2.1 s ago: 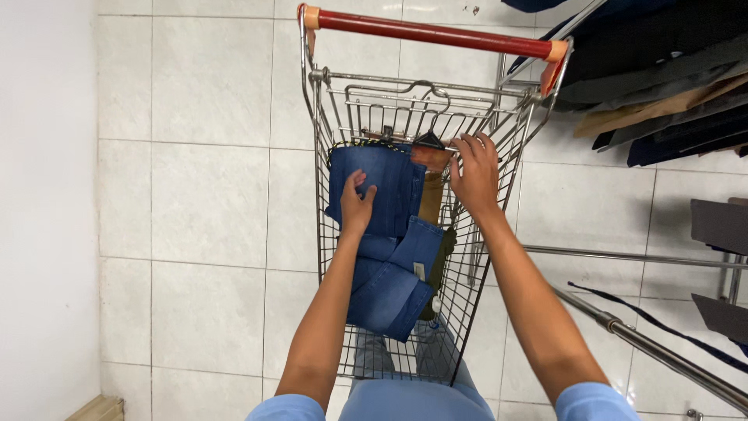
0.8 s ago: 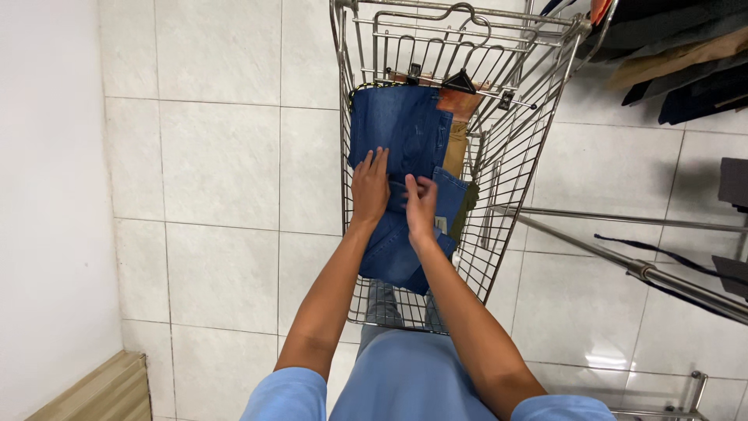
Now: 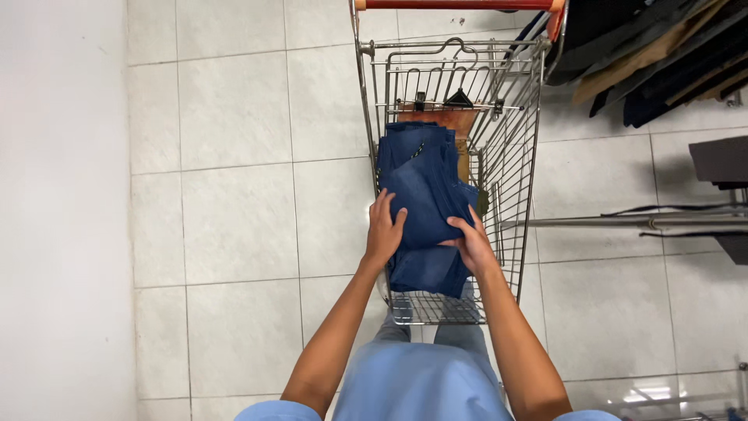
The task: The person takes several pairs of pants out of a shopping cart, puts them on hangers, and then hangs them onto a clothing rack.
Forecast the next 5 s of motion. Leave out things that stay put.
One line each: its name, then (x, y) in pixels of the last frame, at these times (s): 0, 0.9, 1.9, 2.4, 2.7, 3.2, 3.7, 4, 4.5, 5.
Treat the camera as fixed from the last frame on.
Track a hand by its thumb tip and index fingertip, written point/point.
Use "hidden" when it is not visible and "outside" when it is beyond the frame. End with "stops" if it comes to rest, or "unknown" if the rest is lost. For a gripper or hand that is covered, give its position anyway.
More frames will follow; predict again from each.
blue denim shorts with yellow-black drawstring: (425, 201) (399, 325) outside outside outside outside outside outside outside outside
left hand: (404, 208)/(395, 193) (329, 328)/(346, 326) outside outside outside outside outside outside outside outside
right hand: (446, 219)/(456, 196) (452, 347)/(449, 298) (342, 420)/(339, 387) outside outside outside outside outside/(277, 417) outside outside

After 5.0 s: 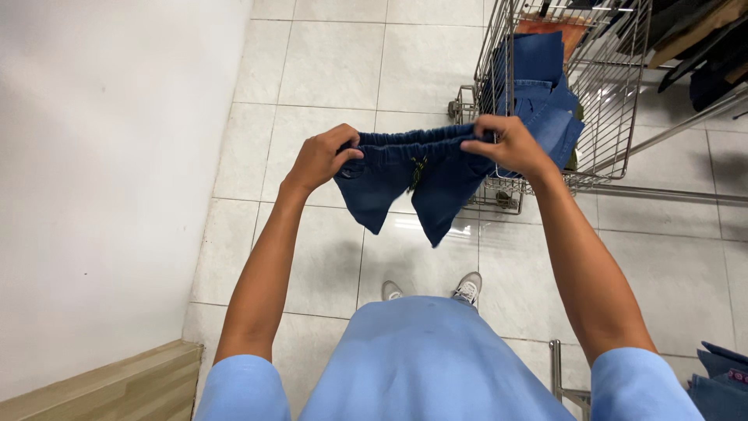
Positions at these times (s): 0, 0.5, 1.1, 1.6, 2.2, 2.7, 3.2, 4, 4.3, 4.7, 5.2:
blue denim shorts with yellow-black drawstring: (411, 173) (422, 164) (474, 162) (556, 117) (532, 139) (540, 124) stops
black and metal clip hanger: hidden hidden hidden (585, 3) (585, 3) (585, 3) (585, 3) (595, 2) (597, 1) (592, 3) outside
left hand: (362, 153)/(353, 148) (373, 164)/(362, 123) (438, 112)/(428, 107) (521, 66)/(514, 62) (527, 77)/(522, 69) (539, 54)/(540, 53) (535, 40)/(524, 39) (544, 26)/(544, 28) (549, 22)/(548, 27) (550, 20)/(547, 25) outside
right hand: (462, 146)/(478, 144) (486, 121)/(497, 119) (530, 174)/(545, 148) (629, 93)/(647, 70) (584, 111)/(592, 102) (594, 97)/(599, 93) (594, 14)/(600, 4) outside outside outside/(597, 2) outside

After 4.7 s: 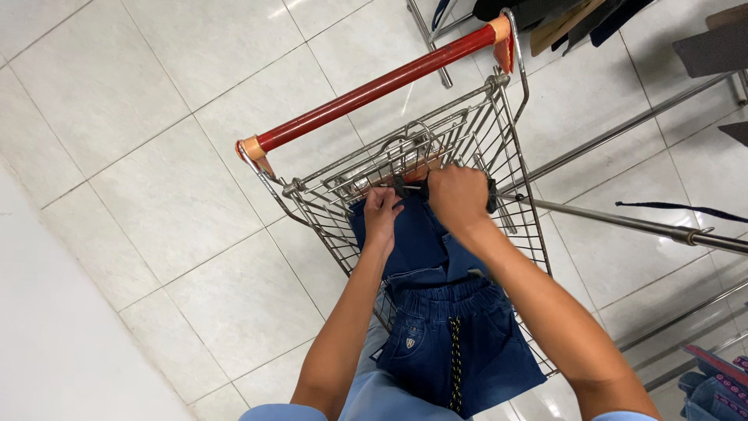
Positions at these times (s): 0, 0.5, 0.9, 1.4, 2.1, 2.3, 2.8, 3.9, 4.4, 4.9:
blue denim shorts with yellow-black drawstring: (456, 343) (456, 343) (456, 343) (454, 343) (446, 344) (453, 353) (461, 355) (459, 362) (440, 338) (440, 340)
black and metal clip hanger: (435, 186) (430, 167) (444, 215) (467, 288) (457, 287) (456, 285) (496, 300) (469, 310) (478, 310) (451, 292)
left hand: (391, 190)/(391, 194) (383, 189)/(380, 195) (390, 212)/(374, 210) (440, 295)/(407, 270) (410, 304)/(400, 292) (419, 312)/(412, 301) (426, 324)/(419, 308) (422, 316)/(415, 308) (448, 295)/(451, 284) (498, 280)/(488, 271)
right hand: (441, 185)/(441, 191) (437, 159)/(431, 152) (451, 215)/(448, 206) (470, 287)/(468, 276) (429, 281)/(423, 270) (425, 280)/(424, 275) (461, 296)/(453, 271) (427, 314)/(426, 296) (502, 299)/(502, 294) (478, 300)/(485, 289)

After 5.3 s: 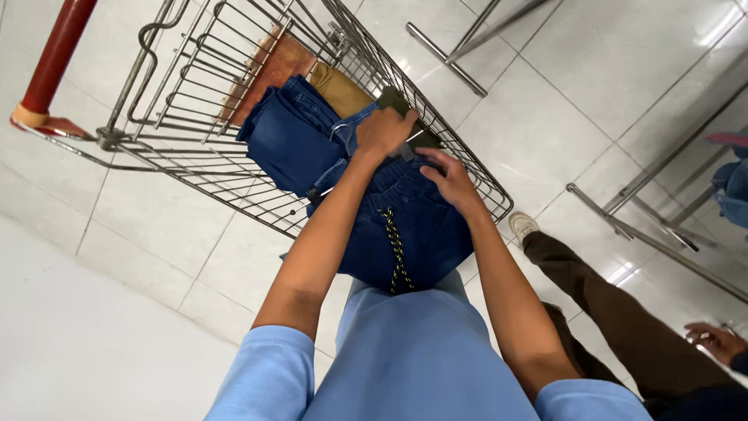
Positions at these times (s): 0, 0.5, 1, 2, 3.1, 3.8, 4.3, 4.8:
blue denim shorts with yellow-black drawstring: (395, 226) (394, 228) (396, 229) (393, 228) (402, 302) outside outside outside
black and metal clip hanger: (362, 171) (361, 170) (365, 172) (365, 171) (414, 257) outside outside outside
left hand: (420, 113)/(406, 137) (422, 102)/(409, 129) (423, 108)/(409, 133) (373, 140)/(357, 143) (300, 270)/(291, 255) (354, 322)/(348, 321) (444, 269)/(442, 267) (539, 196)/(529, 194)
right hand: (418, 167)/(417, 148) (420, 164)/(421, 158) (416, 163)/(421, 156) (417, 165)/(429, 158) (416, 269)/(419, 258) outside outside outside

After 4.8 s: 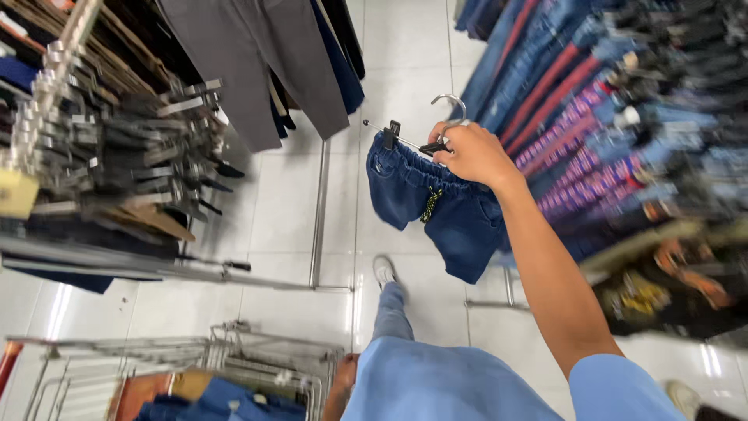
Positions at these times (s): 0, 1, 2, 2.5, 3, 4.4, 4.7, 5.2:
blue denim shorts with yellow-black drawstring: (435, 205) outside outside outside outside outside (243, 8) (241, 4)
black and metal clip hanger: (436, 149) outside outside outside outside outside stops
left hand: (361, 349)/(364, 350) outside outside outside outside outside (259, 37)/(255, 57) (270, 53)/(260, 66)
right hand: (431, 158)/(433, 145) outside outside outside outside outside outside (288, 6)/outside

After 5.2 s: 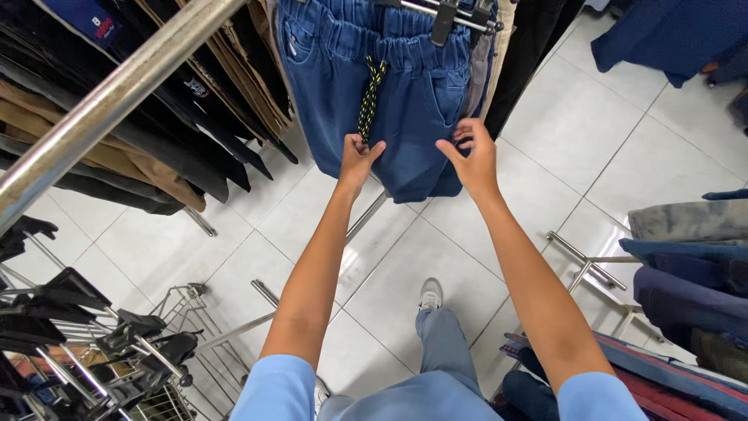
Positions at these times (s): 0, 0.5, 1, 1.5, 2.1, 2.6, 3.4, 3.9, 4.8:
blue denim shorts with yellow-black drawstring: (380, 99) (377, 111) (379, 132) (386, 156) (391, 165) (393, 166) (396, 96) stops
left hand: (383, 142)/(365, 142) (384, 154)/(362, 145) (398, 169)/(386, 154) (409, 184)/(408, 174) (406, 190)/(405, 190) (404, 206)/(402, 203) (388, 203)/(393, 205) (329, 70)/(300, 54) (338, 81)/(314, 54)
right hand: (435, 141)/(457, 129) (434, 153)/(443, 145) (433, 173)/(438, 162) (431, 181)/(437, 173) (432, 202)/(438, 195) (431, 211)/(435, 209) (476, 204)/(467, 208) (492, 82)/(503, 51) (461, 90)/(475, 59)

